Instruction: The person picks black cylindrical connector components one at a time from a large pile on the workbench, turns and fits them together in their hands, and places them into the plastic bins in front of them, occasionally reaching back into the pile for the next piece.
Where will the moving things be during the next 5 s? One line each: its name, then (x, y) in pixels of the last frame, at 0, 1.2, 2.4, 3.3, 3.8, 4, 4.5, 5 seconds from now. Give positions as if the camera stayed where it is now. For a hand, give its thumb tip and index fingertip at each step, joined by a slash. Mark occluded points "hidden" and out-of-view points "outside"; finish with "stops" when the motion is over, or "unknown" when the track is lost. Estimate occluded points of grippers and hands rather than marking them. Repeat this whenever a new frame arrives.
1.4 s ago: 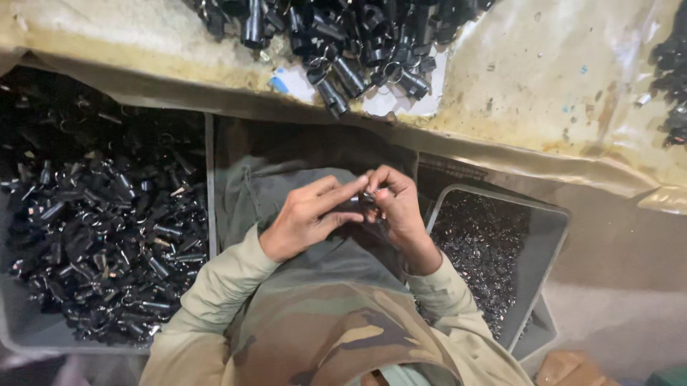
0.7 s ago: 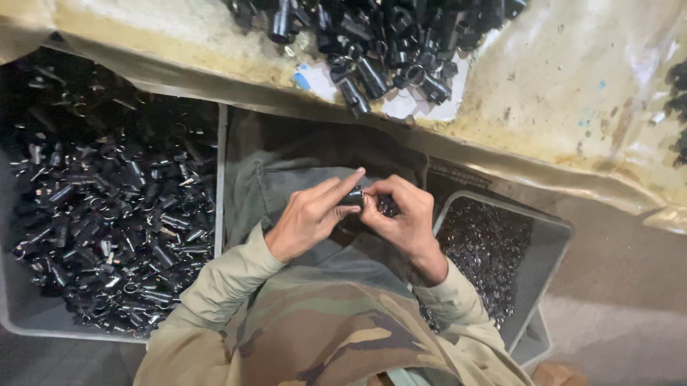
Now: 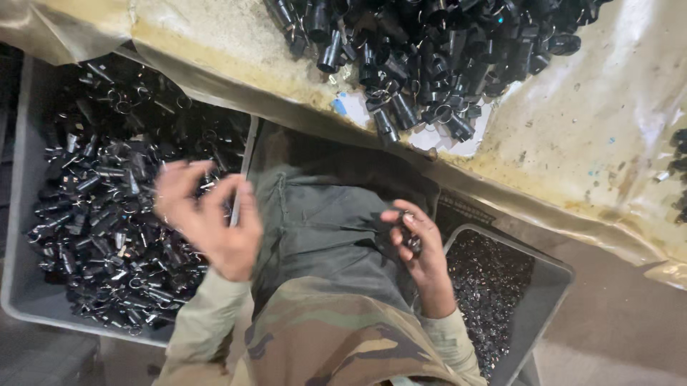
black cylindrical lock barrel: (332, 51) (366, 216) (367, 217) (361, 236) (204, 175) hidden hidden hidden
black cylindrical lock barrel: (385, 125) (385, 125) (385, 125) (385, 125) (385, 125) (378, 120) (368, 209) (363, 213)
handful of small black inserts: (411, 238) (393, 249) (403, 215) (397, 238) (389, 238) (381, 228) (397, 225) (401, 223)
left hand: (245, 185)/(235, 182) (365, 234)/(389, 200) (373, 236)/(387, 191) (360, 251)/(379, 209) (230, 177)/(227, 168) (356, 151)/(383, 131) (369, 227)/(389, 189) (363, 232)/(377, 184)
right hand: (409, 216)/(399, 203) (393, 239)/(385, 232) (378, 202)/(387, 206) (371, 237)/(372, 232) (392, 223)/(381, 219) (390, 210)/(372, 217) (391, 226)/(393, 218) (375, 217)/(378, 206)

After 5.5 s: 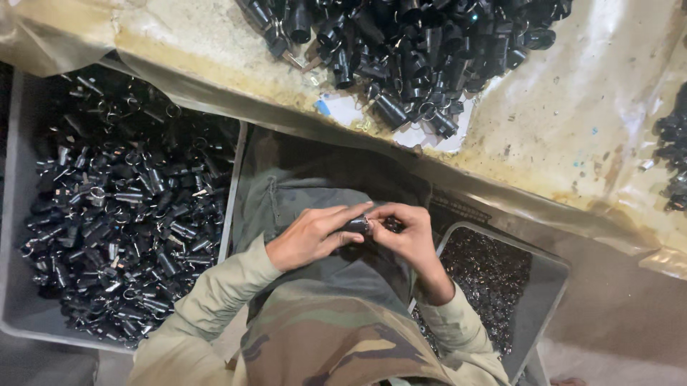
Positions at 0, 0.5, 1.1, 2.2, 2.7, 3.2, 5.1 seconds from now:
black cylindrical lock barrel: (342, 70) (342, 70) (342, 70) (361, 217) (268, 193) hidden hidden
black cylindrical lock barrel: (391, 110) (391, 110) (391, 110) (391, 110) (391, 110) (352, 107) hidden
handful of small black inserts: (393, 224) (390, 242) (364, 228) (394, 221) (372, 209) (379, 226) (392, 219)
left hand: (357, 241)/(368, 202) (355, 254)/(368, 218) (344, 96)/(311, 68) (359, 234)/(371, 191) (287, 189)/(278, 171) (359, 119)/(337, 103) outside
right hand: (372, 224)/(370, 216) (365, 232)/(363, 225) (362, 235)/(346, 213) (367, 219)/(369, 209) (371, 216)/(362, 206) (382, 227)/(368, 215) (387, 226)/(392, 206)

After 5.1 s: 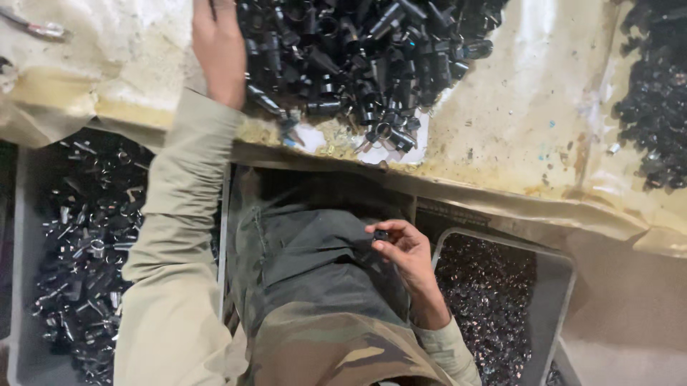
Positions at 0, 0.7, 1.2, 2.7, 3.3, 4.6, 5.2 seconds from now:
black cylindrical lock barrel: hidden (338, 225) (329, 242) hidden hidden hidden hidden
handful of small black inserts: (381, 235) (361, 221) hidden hidden hidden hidden hidden
handful of small black inserts: hidden hidden hidden hidden hidden (459, 259) (448, 269)
left hand: outside (342, 241)/(348, 200) (333, 257)/(333, 216) (371, 296)/(396, 270) (327, 256)/(334, 239) (388, 155)/(402, 138) (388, 96)/(408, 81)
right hand: (377, 242)/(379, 223) (358, 226)/(363, 217) (342, 239)/(342, 233) (679, 257)/outside (446, 223)/(465, 209) (481, 247)/(477, 228) (468, 243)/(463, 239)

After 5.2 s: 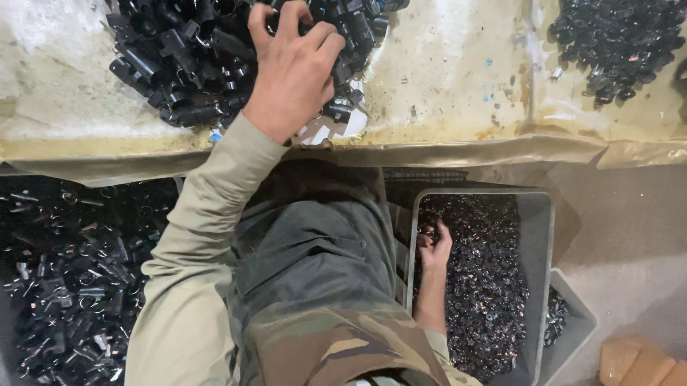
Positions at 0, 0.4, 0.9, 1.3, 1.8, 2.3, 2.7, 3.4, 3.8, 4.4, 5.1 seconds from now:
black cylindrical lock barrel: hidden (333, 71) (298, 224) (292, 228) (299, 224) (322, 220) (316, 224) hidden hidden hidden hidden
black cylindrical lock barrel: (195, 115) (195, 115) (195, 115) (195, 115) (195, 115) (195, 115) (195, 115) (195, 115) (190, 119) (282, 223) (290, 220)
handful of small black inserts: (430, 233) (451, 231) (385, 213) (361, 223) (368, 232) (352, 209) (351, 217) (348, 231) (358, 219) (352, 213) (335, 218)
left hand: (320, 73)/(334, 52) (339, 92)/(331, 60) (316, 251)/(310, 213) (311, 242)/(301, 214) (306, 241)/(312, 214) (328, 239)/(323, 197) (319, 239)/(311, 196) (175, 223)/(158, 214) (214, 130)/(192, 108) (319, 234)/(308, 196) (304, 238)/(293, 197)
right hand: (444, 203)/(439, 200) (467, 213)/(451, 207) (394, 201)/(381, 200) (364, 201)/(349, 202) (369, 223)/(362, 220) (326, 214)/(338, 206) (332, 221)/(330, 212) (349, 201)/(324, 204) (373, 204)/(349, 201) (339, 220)/(339, 207) (320, 220)/(318, 211)

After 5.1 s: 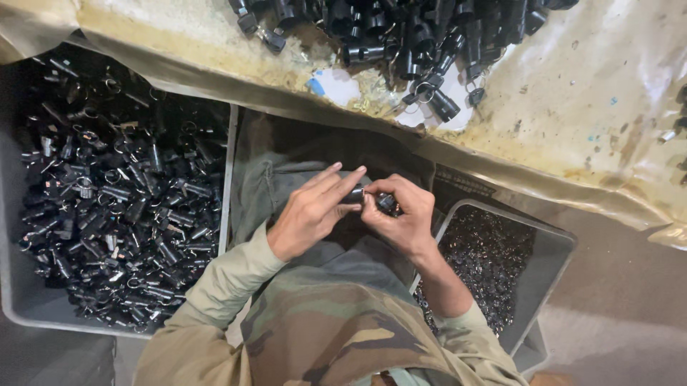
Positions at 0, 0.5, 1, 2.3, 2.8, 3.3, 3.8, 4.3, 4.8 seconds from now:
black cylindrical lock barrel: hidden hidden hidden (347, 206) (206, 164) hidden hidden hidden hidden
black cylindrical lock barrel: hidden hidden hidden outside outside outside (302, 139) (353, 196) (233, 168)
handful of small black inserts: (386, 203) (391, 208) (388, 205) (390, 209) (395, 190) (382, 196) (389, 206) (389, 199) (380, 181)
left hand: (351, 212)/(361, 171) (238, 167)/(226, 161) (264, 4)/outside (352, 223)/(361, 182) (210, 164)/(207, 156) (266, 11)/outside (329, 146)/(310, 112) (351, 211)/(358, 165) (254, 160)/(243, 147)
right hand: (369, 199)/(372, 189) (394, 185)/(370, 176) (399, 201)/(381, 189) (363, 208)/(360, 199) (391, 175)/(380, 160) (389, 179)/(372, 163) (377, 204)/(377, 193) (366, 196)/(366, 187) (377, 179)/(373, 165)

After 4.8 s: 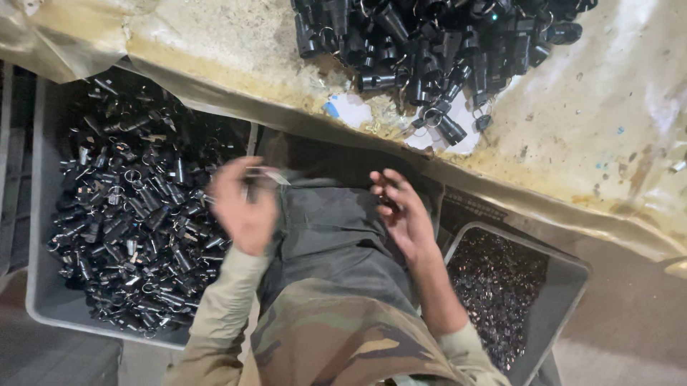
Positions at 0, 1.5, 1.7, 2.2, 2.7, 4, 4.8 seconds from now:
black cylindrical lock barrel: (378, 80) (364, 208) (365, 218) hidden hidden hidden hidden
black cylindrical lock barrel: (306, 39) (306, 39) (306, 39) (306, 39) (267, 47) (329, 210) hidden
handful of small black inserts: (391, 199) (399, 215) (401, 220) (384, 228) (392, 223) (360, 214) (375, 211)
left hand: (272, 175)/(262, 163) (361, 223)/(372, 178) (365, 232)/(373, 192) (273, 152)/(256, 141) (291, 55)/(260, 33) (329, 213)/(326, 203) (367, 40)/(330, 24)
right hand: (387, 197)/(384, 184) (379, 209)/(382, 201) (376, 217)/(375, 210) (393, 230)/(369, 215) (392, 226)/(388, 207) (359, 204)/(352, 196) (376, 207)/(368, 197)

